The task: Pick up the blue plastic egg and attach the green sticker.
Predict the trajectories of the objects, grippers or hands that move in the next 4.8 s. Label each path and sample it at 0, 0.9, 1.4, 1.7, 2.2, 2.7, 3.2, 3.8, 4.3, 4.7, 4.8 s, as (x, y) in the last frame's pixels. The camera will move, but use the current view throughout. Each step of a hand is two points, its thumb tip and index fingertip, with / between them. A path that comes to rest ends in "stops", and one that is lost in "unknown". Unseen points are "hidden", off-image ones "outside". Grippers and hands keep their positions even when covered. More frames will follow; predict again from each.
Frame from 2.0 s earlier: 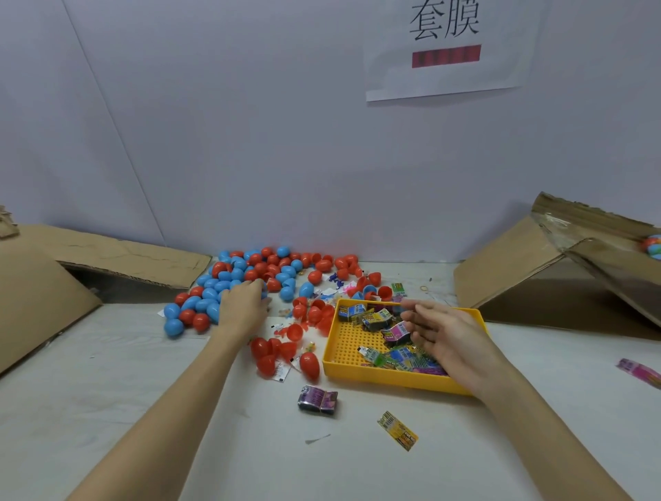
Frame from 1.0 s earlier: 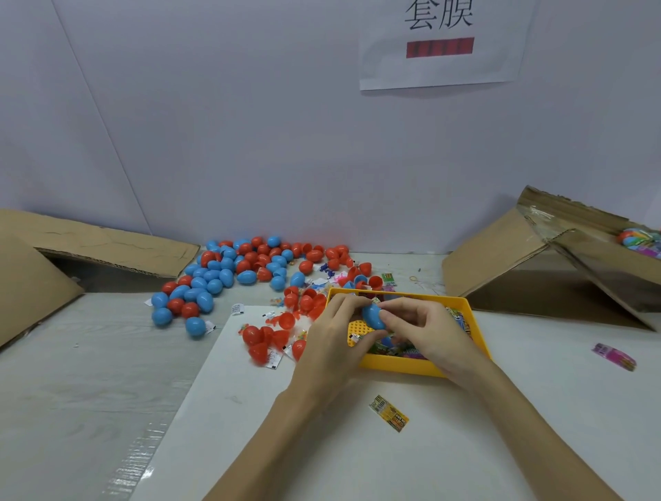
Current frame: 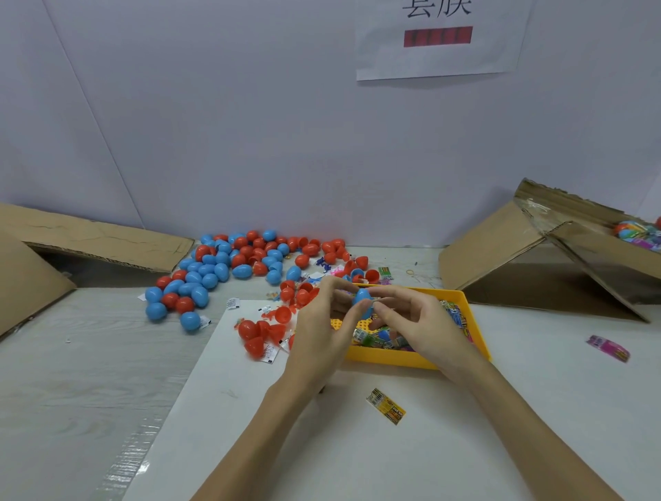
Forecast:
blue plastic egg: (362, 302) (339, 298) (341, 296) (365, 309) (359, 306) (364, 306) (365, 305) (361, 298) (365, 294) stops
green sticker sleeve: hidden hidden (372, 312) (382, 303) (378, 304) (373, 302) (371, 301) (374, 296) (376, 296) (377, 302) (377, 303)
left hand: (369, 300)/(359, 289) (345, 299)/(339, 282) (346, 298)/(339, 273) (364, 307)/(367, 295) (361, 306)/(362, 292) (367, 304)/(359, 296) (368, 302)/(362, 294) (365, 299)/(358, 284) (370, 304)/(365, 276) stops
right hand: (374, 303)/(364, 287) (363, 334)/(367, 326) (377, 310)/(376, 303) (389, 292)/(384, 300) (386, 293)/(375, 306) (378, 299)/(375, 292) (379, 297)/(376, 286) (375, 296)/(372, 285) (381, 290)/(369, 287) (376, 288)/(362, 292) (376, 288)/(362, 291)

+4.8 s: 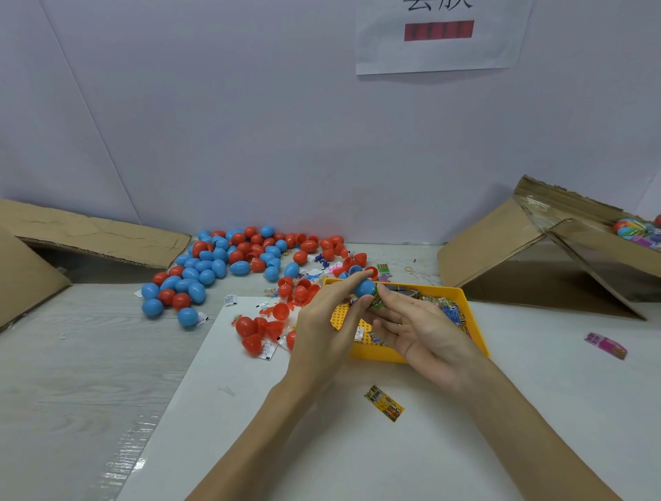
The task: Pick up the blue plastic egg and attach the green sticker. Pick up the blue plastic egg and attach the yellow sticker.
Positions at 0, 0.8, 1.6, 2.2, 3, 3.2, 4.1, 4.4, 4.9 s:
blue plastic egg: (366, 289) (366, 290) (361, 295) (372, 299) (366, 296) (363, 298) (604, 218) stops
green sticker sleeve: (376, 300) (374, 301) (368, 297) (376, 299) (367, 296) (365, 298) (607, 218) stops
left hand: (365, 299)/(365, 269) (364, 297)/(366, 268) (362, 304)/(366, 275) (364, 311)/(365, 283) (361, 300)/(357, 282) (355, 303)/(361, 283) (345, 310)/(347, 300) (328, 297)/(322, 286) (316, 260)/(309, 254)
right hand: (375, 285)/(361, 288) (371, 285)/(357, 287) (373, 292)/(365, 278) (361, 297)/(363, 285) (374, 300)/(373, 285) (375, 294)/(372, 288) (438, 265)/(422, 260) (406, 284)/(388, 284) (405, 284)/(388, 284)

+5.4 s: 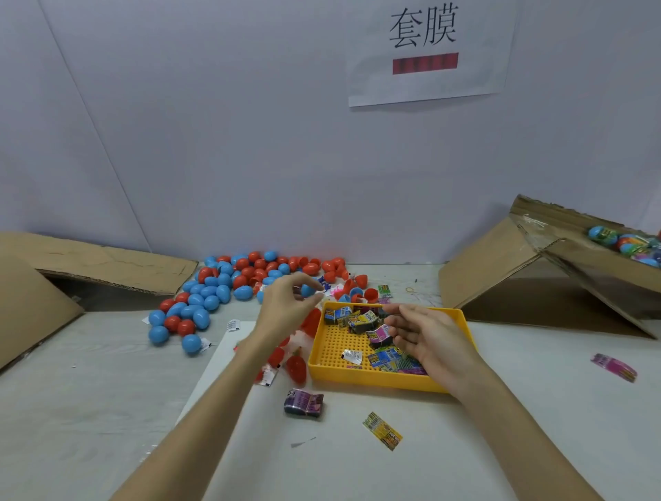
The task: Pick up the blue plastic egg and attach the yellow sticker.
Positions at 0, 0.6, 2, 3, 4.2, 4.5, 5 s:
blue plastic egg: (307, 290) (357, 335) (345, 324) (343, 324) (358, 330) stops
yellow sticker sleeve: hidden hidden hidden (409, 350) (386, 334) (384, 336) (381, 337)
left hand: (323, 292)/(320, 289) (360, 345)/(366, 315) (348, 325)/(349, 303) (348, 330)/(349, 305) (365, 339)/(358, 314) stops
right hand: (400, 308)/(383, 310) (363, 332)/(358, 324) (372, 346)/(371, 335) (410, 336)/(410, 333) (387, 320)/(386, 315) (387, 316)/(386, 315) (382, 319)/(380, 312)

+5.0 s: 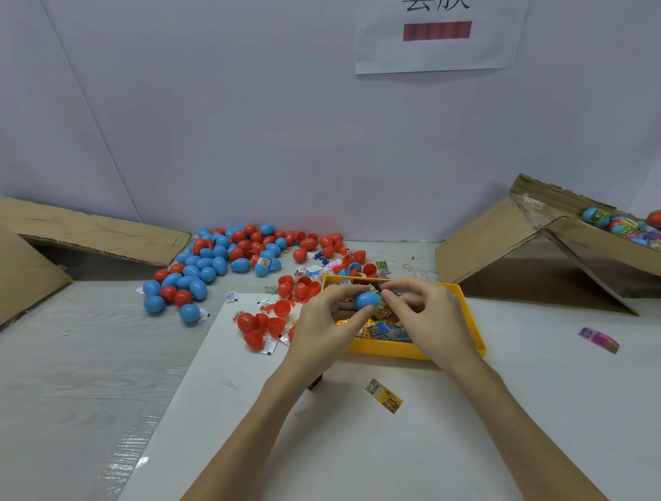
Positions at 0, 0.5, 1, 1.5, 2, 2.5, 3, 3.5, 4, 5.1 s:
blue plastic egg: (368, 301) (348, 294) (350, 302) (345, 298) (361, 294) (362, 289) (360, 295) (363, 295) (361, 290) (366, 288)
yellow sticker sleeve: (383, 308) (379, 305) (376, 300) (366, 292) (374, 313) (373, 308) (379, 296) (374, 292) (371, 290) (370, 297)
left hand: (371, 307)/(366, 284) (351, 295)/(358, 283) (372, 305)/(366, 294) (359, 299)/(357, 287) (363, 306)/(368, 299) (361, 301)/(367, 292) (365, 298)/(361, 277) (364, 298)/(361, 275) (363, 295)/(359, 274) (355, 290)/(364, 267)
right hand: (385, 290)/(383, 284) (379, 303)/(379, 296) (372, 303)/(368, 296) (383, 289)/(363, 291) (378, 312)/(369, 296) (382, 310)/(368, 304) (386, 286)/(379, 292) (375, 295)/(377, 281) (374, 292)/(375, 280) (372, 288)/(360, 289)

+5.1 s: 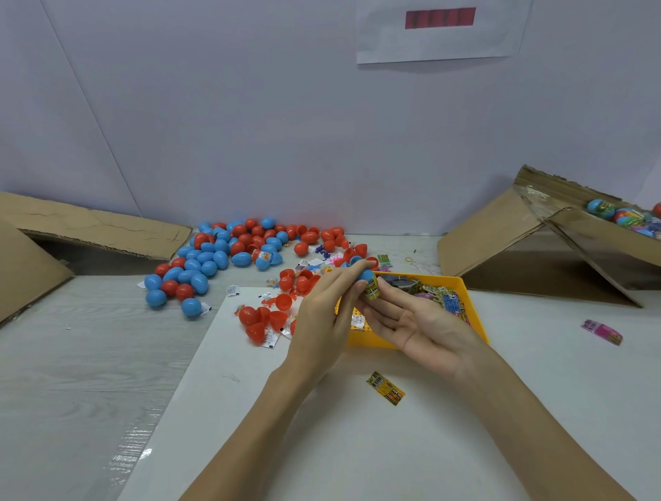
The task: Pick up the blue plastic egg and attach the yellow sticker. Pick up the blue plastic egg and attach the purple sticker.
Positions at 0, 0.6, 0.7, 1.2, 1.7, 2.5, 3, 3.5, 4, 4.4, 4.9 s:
blue plastic egg: (368, 281) (371, 285) (371, 286) (372, 292) (370, 291) (365, 282) (366, 287) (502, 186) (625, 218) stops
yellow sticker sleeve: (372, 289) (373, 291) (372, 292) (371, 290) (373, 295) (368, 282) (371, 286) (501, 191) hidden hidden hidden
left hand: (357, 282)/(366, 259) (358, 284)/(367, 265) (356, 284)/(367, 266) (356, 282)/(371, 267) (365, 282)/(371, 266) (364, 290)/(365, 265) (365, 294)/(367, 269) (357, 302)/(359, 285) (354, 301)/(346, 284) (323, 261)/(317, 249) (265, 254)/(267, 241)
right hand: (374, 281)/(362, 281) (375, 283)/(361, 285) (375, 284)/(362, 285) (374, 279)/(361, 280) (377, 285)/(367, 276) (377, 279)/(372, 268) (374, 289)/(371, 280) (500, 196)/(477, 195) (408, 270)/(390, 274) (406, 267)/(388, 275) (403, 268)/(385, 277)

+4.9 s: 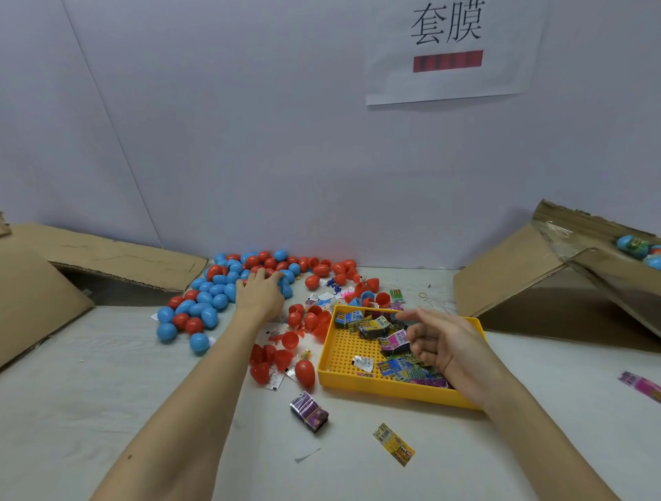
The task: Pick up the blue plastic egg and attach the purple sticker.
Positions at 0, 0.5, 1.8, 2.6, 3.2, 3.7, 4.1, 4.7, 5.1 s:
blue plastic egg: (278, 295) (284, 293) (377, 325) (372, 335) (376, 329) (375, 331) (372, 335) (368, 337) (372, 332)
left hand: (275, 287)/(279, 273) (294, 295)/(290, 286) (369, 328)/(366, 319) (372, 331)/(366, 320) (378, 336)/(374, 318) (371, 336)/(374, 318) (366, 335)/(370, 326) (365, 336)/(362, 327) (375, 338)/(363, 312)
right hand: (413, 309)/(395, 318) (412, 312)/(394, 319) (387, 330)/(385, 311) (374, 343)/(375, 322) (384, 333)/(379, 311) (384, 334)/(378, 313) (381, 339)/(377, 318) (379, 341)/(373, 318) (386, 333)/(378, 311)

